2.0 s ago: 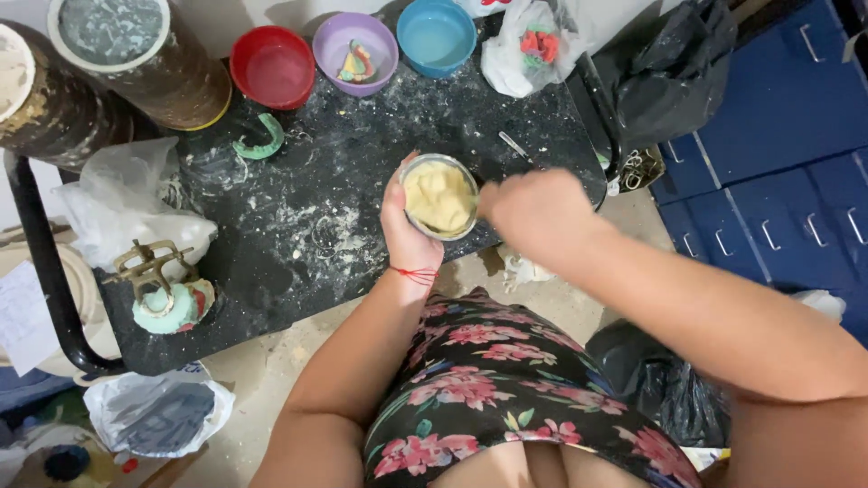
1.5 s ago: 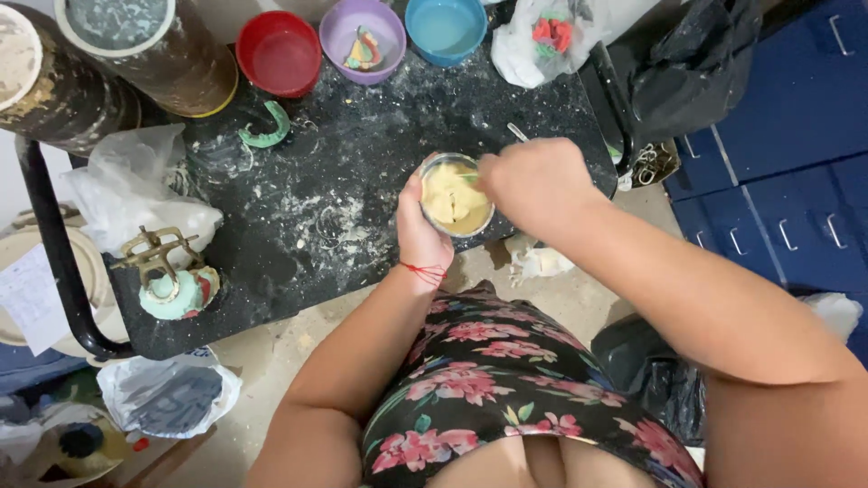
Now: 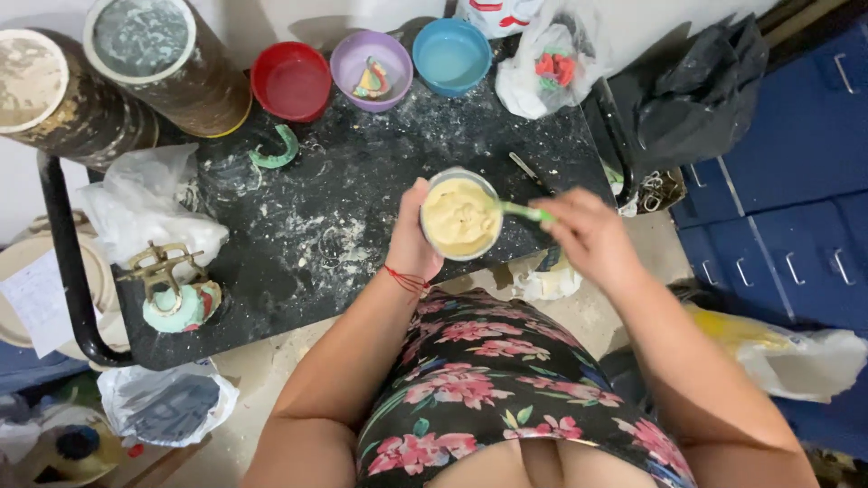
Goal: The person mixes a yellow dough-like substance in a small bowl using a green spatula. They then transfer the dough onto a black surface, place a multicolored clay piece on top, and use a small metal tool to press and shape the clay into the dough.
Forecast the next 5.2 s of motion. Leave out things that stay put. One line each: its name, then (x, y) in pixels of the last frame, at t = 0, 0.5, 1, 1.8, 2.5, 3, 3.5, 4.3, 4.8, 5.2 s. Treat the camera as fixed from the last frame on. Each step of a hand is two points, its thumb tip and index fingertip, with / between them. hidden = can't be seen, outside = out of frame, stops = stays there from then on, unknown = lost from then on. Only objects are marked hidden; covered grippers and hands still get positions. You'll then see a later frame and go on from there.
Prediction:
small clear mixing bowl: (461, 214) (461, 220) (474, 238) (452, 200) (440, 199) (395, 202) (398, 204) (434, 204) (434, 194) (368, 200)
green spatula: (534, 214) (481, 224) (465, 199) (474, 209) (472, 238) (516, 196) (493, 215) (465, 216) (487, 236) (485, 210)
left hand: (424, 174)/(460, 180) (411, 181)/(457, 191) (459, 209)/(471, 200) (427, 188)/(427, 167) (403, 183)/(417, 161) (342, 198)/(372, 180) (348, 198)/(374, 180) (420, 191)/(411, 169) (375, 184)/(406, 161) (318, 195)/(336, 174)
right hand: (542, 220)/(529, 204) (494, 230)/(474, 215) (475, 181)/(483, 183) (486, 215)/(495, 220) (478, 244)/(474, 239) (524, 209)/(514, 193) (510, 226)/(501, 213) (474, 228)/(470, 221) (492, 239)/(487, 254) (502, 216)/(489, 205)

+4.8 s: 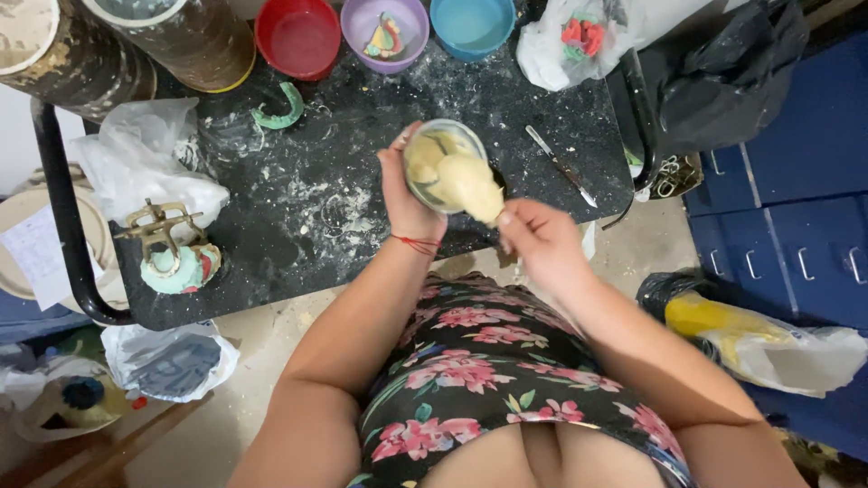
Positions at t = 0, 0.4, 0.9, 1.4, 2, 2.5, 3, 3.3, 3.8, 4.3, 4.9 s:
small clear mixing bowl: (445, 165) (375, 169) (377, 180) (384, 182) (452, 182) (450, 197) (480, 209) (504, 195) (480, 170) (493, 169) (474, 170)
green spatula: (498, 214) (497, 185) (491, 191) (505, 182) (480, 180) (499, 209) (502, 166) (534, 149) (509, 189) (514, 182) (478, 222)
left hand: (382, 152)/(417, 129) (322, 160)/(342, 139) (323, 169)/(338, 145) (325, 170)/(349, 146) (416, 150)/(438, 145) (421, 165)/(435, 153) (487, 191)/(477, 171) (480, 207)/(489, 146) (467, 157)/(459, 118) (467, 151)/(469, 126) (422, 164)/(443, 138)
right hand: (503, 217)/(497, 232) (514, 193)/(501, 181) (514, 194)/(495, 189) (531, 189)/(512, 179) (504, 195)/(490, 183) (512, 217)/(508, 210) (536, 153)/(518, 147) (556, 153)/(549, 143) (531, 212)/(532, 196) (554, 202)/(534, 187) (492, 239)/(478, 226)

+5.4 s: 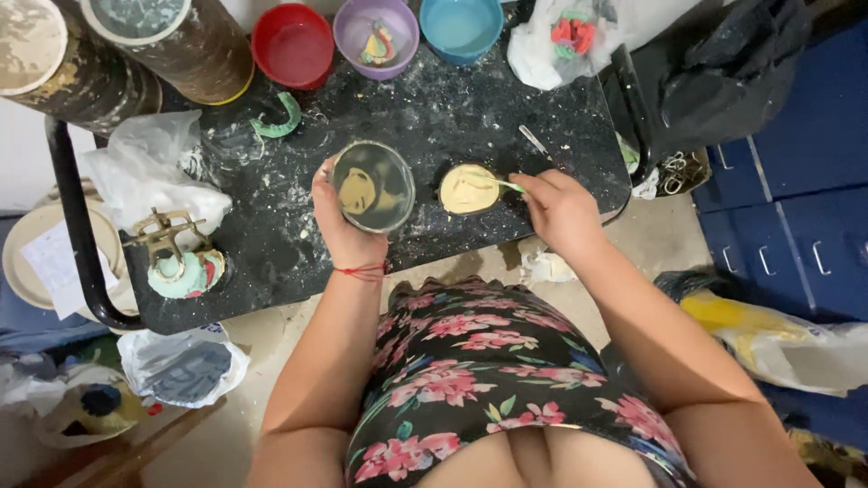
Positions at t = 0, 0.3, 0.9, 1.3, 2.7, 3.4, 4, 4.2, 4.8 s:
small clear mixing bowl: (372, 186) (384, 205) (382, 209) (386, 211) (353, 214) (314, 168) (325, 165) (325, 165) (347, 162)
green spatula: (510, 186) (497, 194) (502, 175) (506, 184) (396, 220) (262, 148) (253, 136) stops
left hand: (321, 181)/(335, 165) (333, 199)/(346, 188) (332, 207)/(350, 189) (336, 205)/(352, 190) (309, 194)/(325, 179) (317, 233)/(311, 206) (371, 296)/(386, 283) (375, 296)/(387, 287) (363, 196)/(347, 113)
right hand: (526, 195)/(513, 182) (522, 201)/(509, 193) (521, 181)/(512, 174) (530, 193)/(520, 183) (431, 220)/(419, 228) (314, 179)/(307, 149) (427, 249)/(435, 212) (453, 260)/(472, 236) (381, 213)/(355, 181)

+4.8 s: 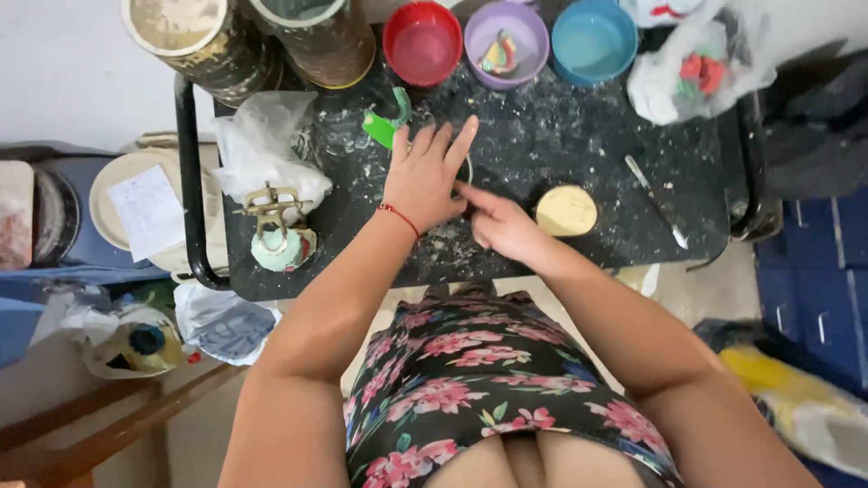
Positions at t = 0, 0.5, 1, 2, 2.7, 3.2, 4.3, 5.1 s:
small clear mixing bowl: (454, 165) (433, 172) stops
green spatula: (388, 134) (425, 168) (437, 158) (427, 164) stops
multicolored dental model: (498, 53) (498, 53) (498, 53) hidden (532, 7) (555, 41) (662, 384) (548, 221)
left hand: (461, 201)/(472, 120) (406, 177)/(433, 152) (422, 170)/(433, 149) (410, 303)/(413, 294) (391, 331)/(395, 329) (380, 328)/(385, 323) (550, 254)/(559, 169) (535, 273)/(528, 192)
right hand: (477, 221)/(457, 185) (532, 221)/(510, 193) (556, 214)/(534, 197) (505, 62)/(494, 59) (540, 19)/outside (555, 50)/(558, 28) (665, 392)/(678, 378) (559, 221)/(560, 208)

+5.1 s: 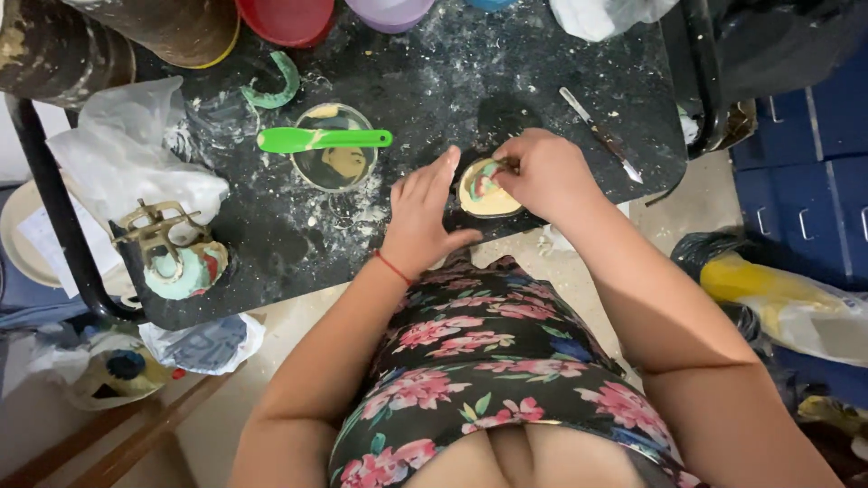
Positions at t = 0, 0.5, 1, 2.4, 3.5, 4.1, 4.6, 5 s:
small metal sculpting knife: (601, 134) (601, 134) (601, 134) (601, 134) (601, 134) (596, 129) (591, 188) (569, 186)
left hand: (482, 240)/(454, 150) (486, 237)/(478, 183) (490, 230)/(485, 182) (494, 244)/(466, 177) (477, 210)/(464, 137) (482, 226)/(460, 174) (478, 223)/(461, 167) (480, 216)/(480, 149)
right hand: (500, 176)/(500, 159) (531, 177)/(527, 169) (518, 187)/(511, 176) (532, 180)/(523, 152) (543, 159)/(545, 127) (592, 143)/(608, 124) (596, 196)/(593, 189) (564, 187)/(561, 176)

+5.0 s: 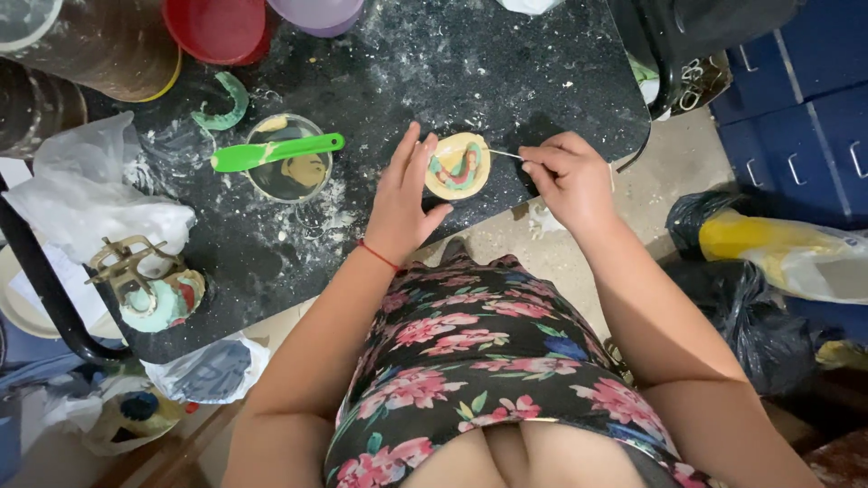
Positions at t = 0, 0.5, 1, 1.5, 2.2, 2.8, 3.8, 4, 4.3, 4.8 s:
small metal sculpting knife: (532, 161) (525, 187) (491, 225) (372, 186) (535, 189) (519, 169) (474, 230) (424, 219) (456, 184) (509, 125)
left hand: (448, 205)/(433, 137) (461, 200)/(438, 131) (417, 249)/(397, 175) (334, 216)/(259, 106) (432, 237)/(416, 140) (413, 268)/(381, 181) (378, 285)/(361, 210) (317, 225)/(249, 153) (323, 186)/(277, 100) (439, 244)/(371, 140)
right hand: (527, 163)/(520, 153) (525, 187)/(518, 179) (488, 225)/(488, 214) (379, 200)/(373, 179) (529, 180)/(515, 189) (514, 173)/(513, 157) (474, 227)/(471, 215) (424, 220)/(420, 209) (342, 200)/(333, 188) (511, 126)/(497, 140)

